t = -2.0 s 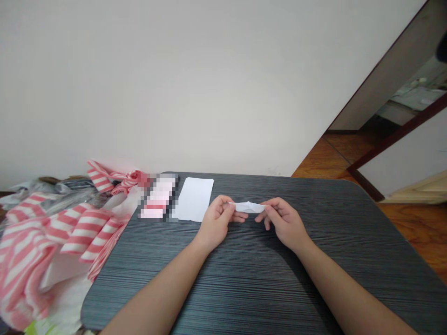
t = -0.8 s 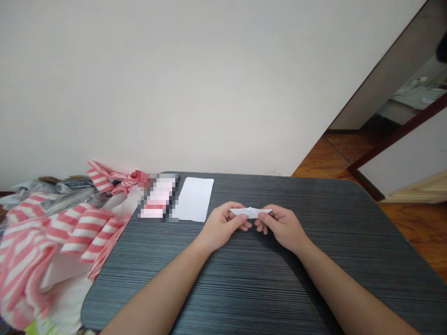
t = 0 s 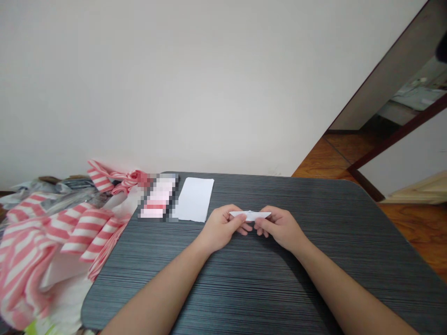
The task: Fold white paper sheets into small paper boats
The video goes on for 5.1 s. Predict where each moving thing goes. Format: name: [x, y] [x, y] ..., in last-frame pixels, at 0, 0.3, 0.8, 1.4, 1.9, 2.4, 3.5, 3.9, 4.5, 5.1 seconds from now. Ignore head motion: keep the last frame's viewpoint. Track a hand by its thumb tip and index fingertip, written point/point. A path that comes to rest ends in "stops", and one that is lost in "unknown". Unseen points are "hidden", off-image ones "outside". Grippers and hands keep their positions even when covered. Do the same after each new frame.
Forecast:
left hand: [247, 215]/[248, 218] [247, 217]/[248, 221] [248, 222]/[248, 227] [250, 227]/[250, 235] [250, 226]/[249, 235] [249, 224]/[248, 233] [246, 219]/[246, 233] [246, 220]/[246, 236] [247, 219]/[250, 225] [248, 221]/[251, 227]
right hand: [256, 220]/[257, 224] [257, 218]/[259, 225] [253, 224]/[255, 229] [254, 224]/[253, 230] [255, 223]/[256, 230] [254, 224]/[254, 231] [261, 214]/[261, 226] [265, 211]/[263, 222] [265, 210]/[267, 217] [261, 215]/[258, 218]

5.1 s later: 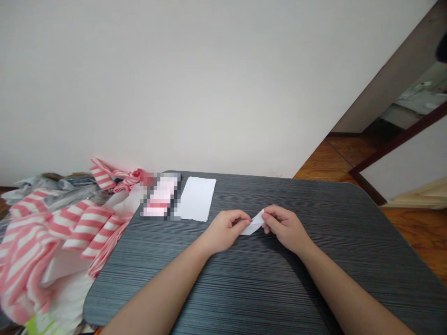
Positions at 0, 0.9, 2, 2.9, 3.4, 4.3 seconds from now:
small white paper boat: [254, 223] [250, 219] [251, 219] [249, 216] stops
right hand: [263, 216]/[260, 219] [258, 222]/[248, 213] [258, 220]/[256, 214] [258, 218]/[256, 219] [258, 218]/[255, 221] [257, 219]/[252, 220]

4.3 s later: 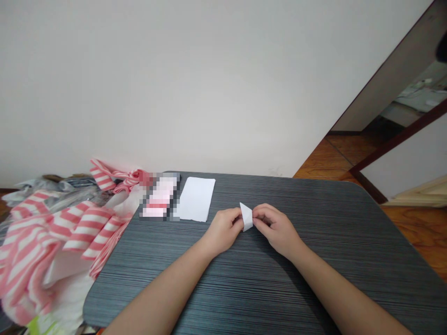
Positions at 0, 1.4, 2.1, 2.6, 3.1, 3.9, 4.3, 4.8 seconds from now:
small white paper boat: [247, 217] [247, 219] [246, 217] [250, 220] [278, 192] [326, 190] stops
left hand: [245, 220]/[248, 225] [247, 223]/[247, 227] [245, 219]/[249, 220] [245, 220]/[254, 221] [243, 215]/[249, 213] [246, 216]/[251, 218] [238, 214]/[243, 211] [207, 199]/[202, 189]
right hand: [256, 220]/[251, 221] [257, 221]/[254, 222] [257, 222]/[253, 222] [260, 224]/[251, 213] [287, 198]/[284, 196] [328, 197]/[331, 197] [297, 197]/[296, 192] [275, 210]/[276, 193]

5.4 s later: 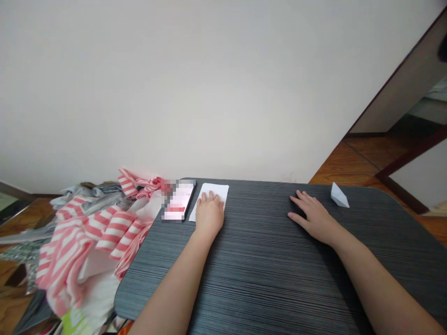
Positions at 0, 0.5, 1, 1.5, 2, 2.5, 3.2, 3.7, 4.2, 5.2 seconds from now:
white paper sheet: [211, 200] [211, 199] [246, 199] [265, 214] [267, 219] [269, 225] [268, 218] [272, 216] [271, 216] [284, 249]
left hand: [223, 202]/[220, 200] [221, 201]/[221, 201] [240, 198]/[247, 197] [251, 204]/[261, 209] [257, 210]/[261, 209] [252, 209]/[256, 207] [257, 212]/[251, 202] [258, 212]/[259, 217] [256, 212]/[257, 221] [267, 232]/[264, 248]
right hand: [290, 215]/[291, 198] [291, 214]/[291, 198] [284, 217]/[277, 202] [282, 213]/[278, 215] [281, 216]/[275, 210] [287, 217]/[277, 218] [286, 213]/[277, 205] [285, 214]/[279, 207] [284, 214]/[279, 208] [277, 230]/[274, 234]

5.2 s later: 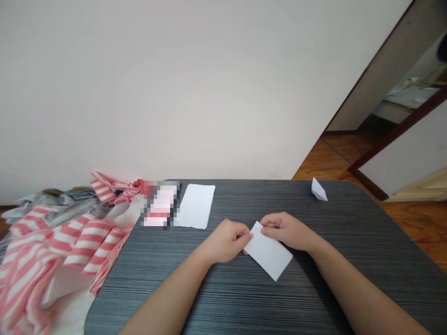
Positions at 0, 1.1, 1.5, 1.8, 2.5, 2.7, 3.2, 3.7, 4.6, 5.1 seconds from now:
white paper sheet: [268, 250] [269, 253] [268, 248] [266, 245] [264, 238] [263, 235] [261, 232] [258, 230] [253, 225] [254, 226]
left hand: [251, 235]/[249, 250] [252, 235]/[250, 245] [252, 232]/[250, 240] [250, 229]/[249, 238] [248, 224]/[245, 234] [246, 223]/[244, 231] [244, 219]/[242, 228] [243, 218]/[241, 226] [245, 220]/[247, 228] [246, 220]/[249, 222]
right hand: [261, 231]/[259, 235] [260, 224]/[260, 232] [262, 226]/[263, 236] [264, 226]/[265, 236] [267, 225]/[268, 235] [267, 226]/[269, 236] [270, 223]/[271, 236] [270, 225]/[271, 237] [263, 223]/[265, 234] [262, 221]/[254, 218]

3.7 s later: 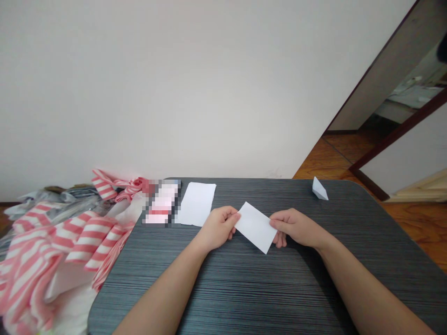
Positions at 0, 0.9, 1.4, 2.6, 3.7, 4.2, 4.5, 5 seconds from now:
left hand: [241, 214]/[240, 222] [243, 217]/[245, 225] [244, 216]/[247, 219] [244, 216]/[242, 207] [244, 219]/[244, 213] [245, 218]/[245, 213] [245, 219]/[245, 214] [248, 221]/[250, 226]
right hand: [269, 222]/[269, 234] [261, 219]/[263, 231] [260, 218]/[253, 215] [264, 220]/[251, 220] [265, 219]/[253, 219] [261, 219]/[254, 215] [262, 220]/[254, 216] [259, 223]/[252, 224]

